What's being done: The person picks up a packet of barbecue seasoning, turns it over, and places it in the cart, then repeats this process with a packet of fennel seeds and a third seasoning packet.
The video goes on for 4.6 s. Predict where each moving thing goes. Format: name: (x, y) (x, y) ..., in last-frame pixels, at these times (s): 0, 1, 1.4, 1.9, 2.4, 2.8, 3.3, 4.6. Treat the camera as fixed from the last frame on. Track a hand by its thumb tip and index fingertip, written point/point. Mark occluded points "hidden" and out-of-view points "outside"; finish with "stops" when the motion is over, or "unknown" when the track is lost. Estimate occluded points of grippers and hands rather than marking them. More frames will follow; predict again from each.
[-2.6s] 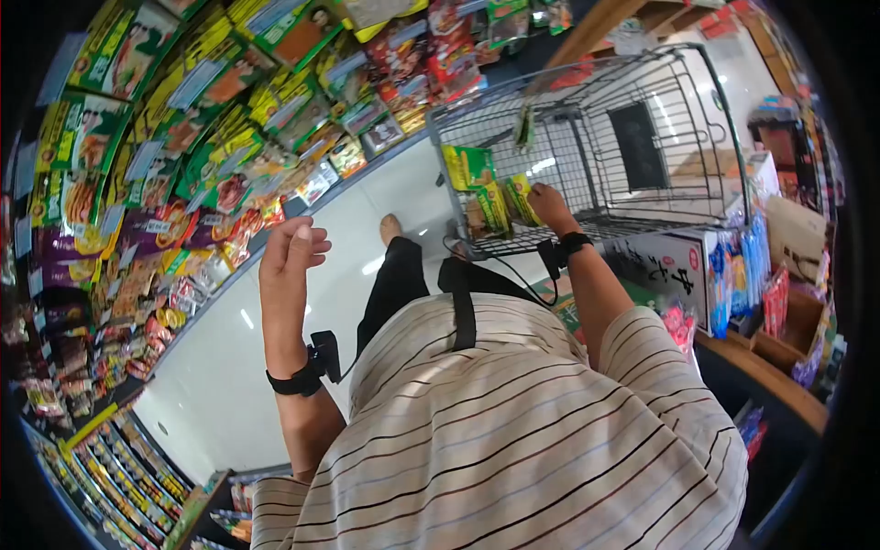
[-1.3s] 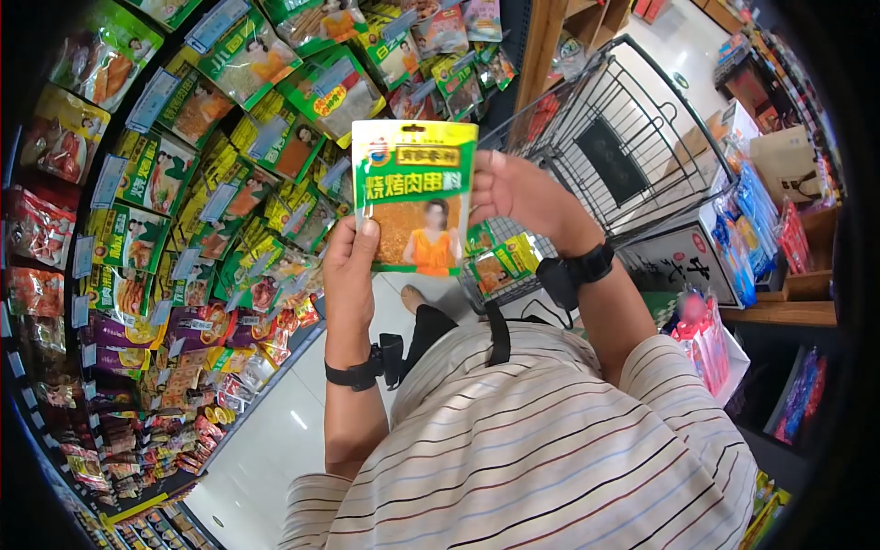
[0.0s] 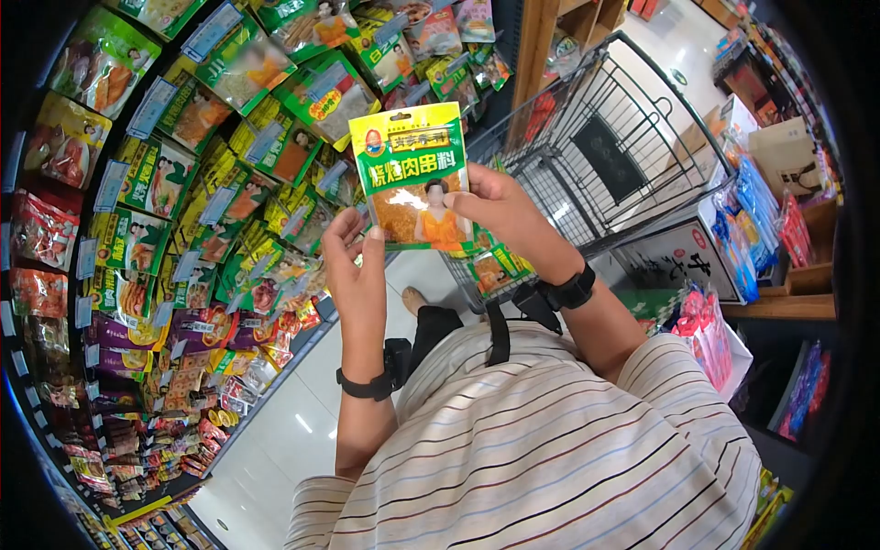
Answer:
green and yellow packet of orange barbecue skewer seasoning: (413, 179) (371, 209) (391, 192) (255, 293) (260, 340) (263, 312) (264, 309) (266, 268)
left hand: (372, 229)/(359, 213) (352, 232)/(354, 212) (358, 231)/(345, 216) (288, 316)/(280, 302) (259, 378)/(247, 356) (276, 357)/(270, 344) (276, 352)/(273, 342) (263, 302)/(266, 297)
right hand: (448, 200)/(431, 182) (422, 208)/(415, 199) (425, 199)/(425, 196) (314, 316)/(298, 306) (281, 319)/(274, 314) (283, 292)/(273, 284) (283, 300)/(274, 289) (282, 264)/(280, 261)

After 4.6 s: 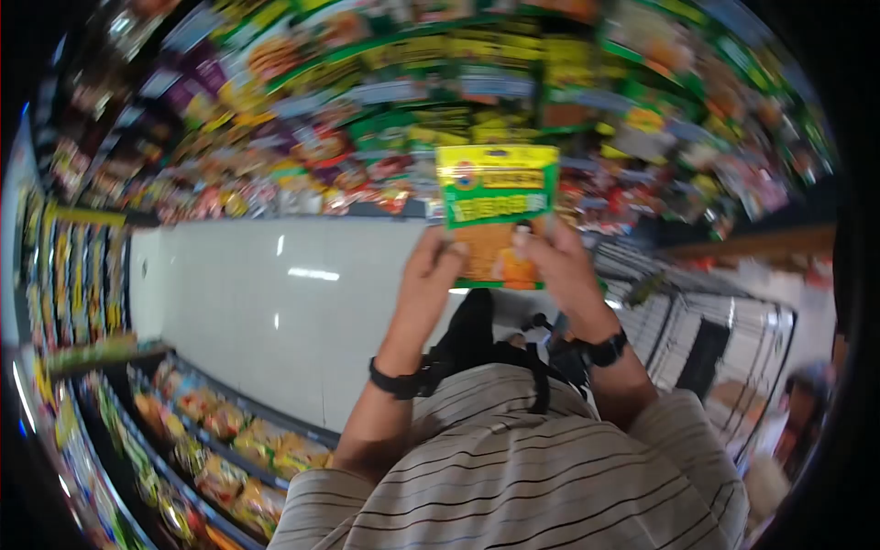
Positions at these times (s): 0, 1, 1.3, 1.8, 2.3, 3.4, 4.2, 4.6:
green and yellow packet of orange barbecue skewer seasoning: (498, 216) (679, 288) (691, 303) (690, 310) (677, 299) (619, 73) (599, 62) (595, 57)
left hand: (463, 248)/(466, 241) (644, 297)/(645, 294) (659, 309)/(658, 307) (660, 321)/(659, 318) (652, 318)/(656, 292) (583, 87)/(583, 74) (567, 71)/(574, 60) (569, 65)/(571, 51)
right hand: (520, 236)/(513, 223) (693, 323)/(690, 292) (703, 340)/(705, 309) (698, 342)/(700, 315) (691, 337)/(688, 308) (705, 196)/(688, 172) (633, 80)/(621, 67) (636, 75)/(624, 64)

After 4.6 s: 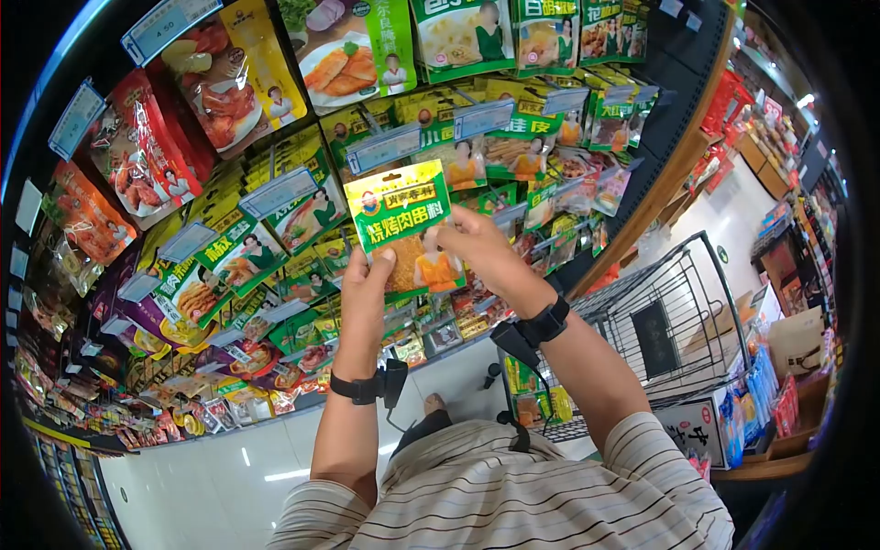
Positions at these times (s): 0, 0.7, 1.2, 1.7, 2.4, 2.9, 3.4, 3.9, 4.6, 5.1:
green and yellow packet of orange barbecue skewer seasoning: (406, 231) (391, 201) (385, 191) (391, 189) (373, 185) (374, 166) stops
left hand: (390, 252)/(390, 236) (375, 227)/(374, 215) (369, 212)/(368, 202) (371, 209)/(370, 201) (359, 190)/(349, 197) (441, 251)/(430, 235) (511, 334)/(503, 326) (518, 354)/(509, 348) (505, 360)/(495, 357) (501, 363)/(492, 363)
right hand: (433, 231)/(425, 225) (418, 202)/(410, 200) (411, 184)/(413, 195) (418, 181)/(418, 193) (439, 233)/(434, 222) (548, 340)/(537, 340) (602, 357)/(597, 361) (579, 375)/(575, 378) (569, 351)/(571, 352) (581, 347)/(580, 349)

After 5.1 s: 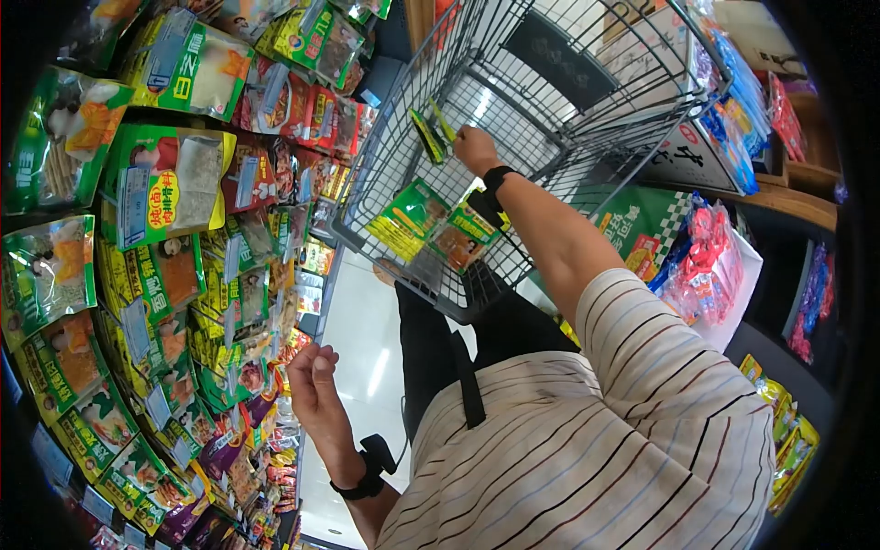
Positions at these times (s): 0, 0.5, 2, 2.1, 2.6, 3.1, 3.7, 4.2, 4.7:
green and yellow packet of fennel seeds: (443, 124) (481, 116) (355, 351) (356, 355) (350, 345) (253, 354) (268, 365) (247, 381) (171, 398)
left hand: (318, 360)/(316, 348) (344, 330)/(332, 307) (335, 442)/(325, 378) (346, 450)/(338, 386) (380, 414)/(351, 362) (326, 421)/(286, 399) (291, 472)/(256, 454) (262, 456)/(241, 419) (191, 455)/(168, 423)
right hand: (455, 139)/(458, 139) (495, 130)/(495, 136) (458, 359)/(430, 345) (461, 356)/(432, 342) (463, 374)/(440, 363) (390, 432)/(341, 372) (308, 423)/(296, 393) (290, 424)/(285, 408) (156, 404)/(143, 359)

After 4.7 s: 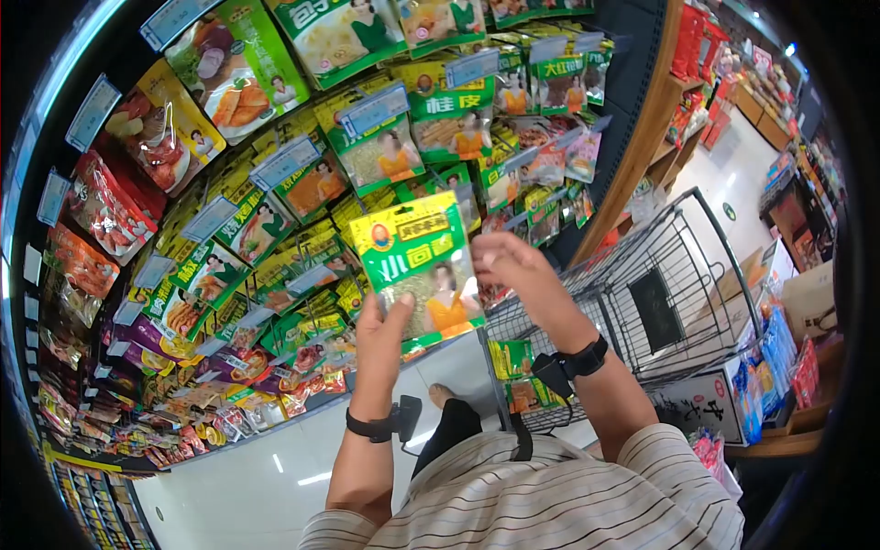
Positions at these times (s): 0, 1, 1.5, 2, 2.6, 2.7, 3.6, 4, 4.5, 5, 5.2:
green and yellow packet of fennel seeds: (417, 272) (389, 199) (391, 165) (382, 158) (378, 148) stops
green and yellow barbecue seasoning packet picturing a woman in green: (510, 359) (510, 359) (510, 359) (510, 359) (510, 359) (510, 359) (510, 359) (510, 359) (512, 355) (518, 349) (521, 339)
blue hinged price tag holder: (374, 111) (372, 101) (371, 90) (380, 111) (373, 109) stops
left hand: (407, 297)/(402, 276) (365, 216)/(366, 205) (367, 182)/(369, 169) (363, 170)/(363, 166) (440, 342)/(440, 338) (453, 357)/(452, 356) (457, 361)/(455, 363) (455, 364)/(451, 367) (452, 368)/(450, 370) stops
right hand: (490, 255)/(475, 243) (421, 80)/(397, 71) (418, 69)/(393, 67) (419, 89)/(405, 82) (560, 294)/(553, 295) (553, 321)/(547, 323) (510, 371)/(507, 374) (510, 370)/(507, 374) (513, 369)/(510, 371) (529, 352)/(526, 350) (537, 347)/(532, 345)

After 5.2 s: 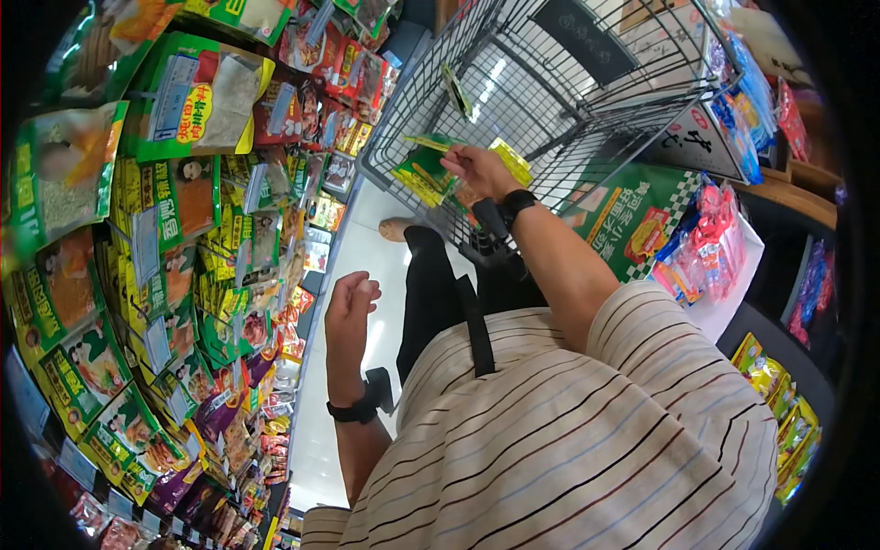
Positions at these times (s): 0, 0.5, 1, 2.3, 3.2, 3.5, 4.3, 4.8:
green and yellow barbecue seasoning packet picturing a woman in green: (432, 144) (409, 219) (407, 282) (317, 454) (306, 454) (295, 390) (211, 426) (162, 435)
left hand: (365, 284)/(367, 276) (404, 250)/(354, 210) (348, 310)/(354, 299) (319, 462)/(342, 377) (305, 459)/(313, 403) (264, 416)/(275, 391) (220, 461)/(203, 442) (171, 469)/(157, 451)
right hand: (456, 148)/(449, 149) (490, 204)/(461, 198) (545, 249)/(506, 232) (438, 507)/(386, 499) (417, 504)/(373, 491) (356, 458)/(324, 426) (177, 426)/(172, 404) (122, 472)/(89, 428)

